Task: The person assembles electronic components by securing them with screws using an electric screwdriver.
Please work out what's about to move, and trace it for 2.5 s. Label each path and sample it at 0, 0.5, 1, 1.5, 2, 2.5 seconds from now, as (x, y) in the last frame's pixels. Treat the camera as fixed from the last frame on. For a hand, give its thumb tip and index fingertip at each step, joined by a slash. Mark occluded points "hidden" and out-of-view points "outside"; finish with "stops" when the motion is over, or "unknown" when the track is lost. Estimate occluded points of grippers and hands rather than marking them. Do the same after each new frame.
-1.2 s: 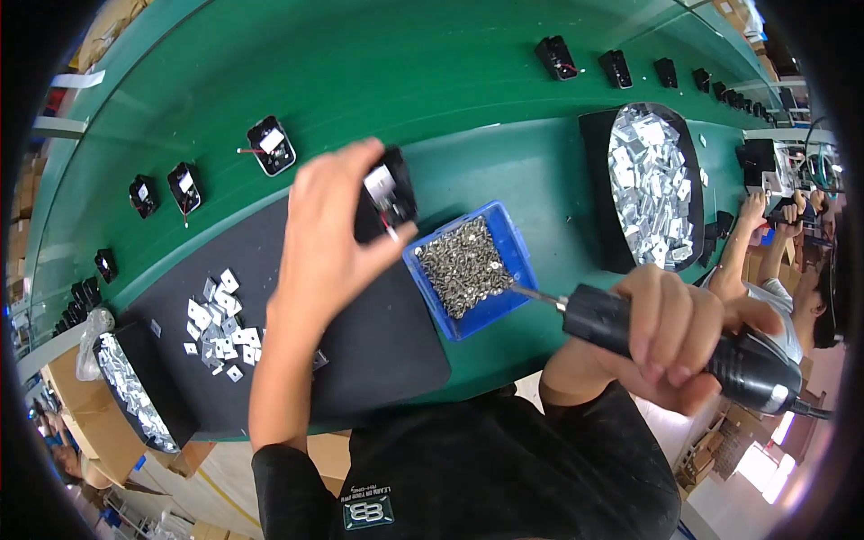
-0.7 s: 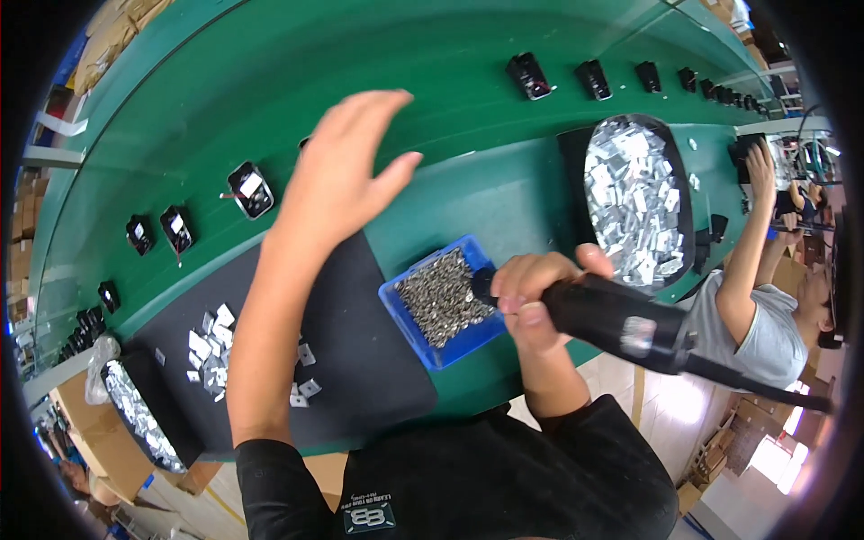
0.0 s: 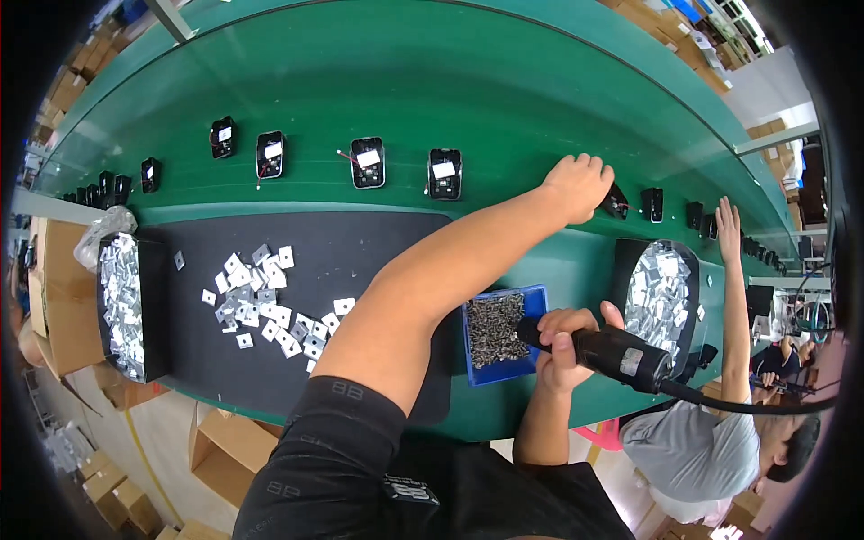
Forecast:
black electronic housing with exposed circuit board: (612, 200) (606, 209) (444, 252) (395, 300) stops
small square metal plate: (344, 306) (344, 306) (344, 306) (344, 306) (344, 300) (384, 308)
left hand: (585, 201)/(597, 177) (599, 227)/(599, 184) (432, 268)/(466, 258) (339, 314)/(355, 285) (335, 311)/(339, 296) (373, 316)/(369, 306)
right hand: (555, 335)/(613, 298) (554, 365)/(607, 324) (572, 354)/(612, 300) (586, 362)/(624, 310) (582, 363)/(621, 307) (572, 365)/(612, 315)

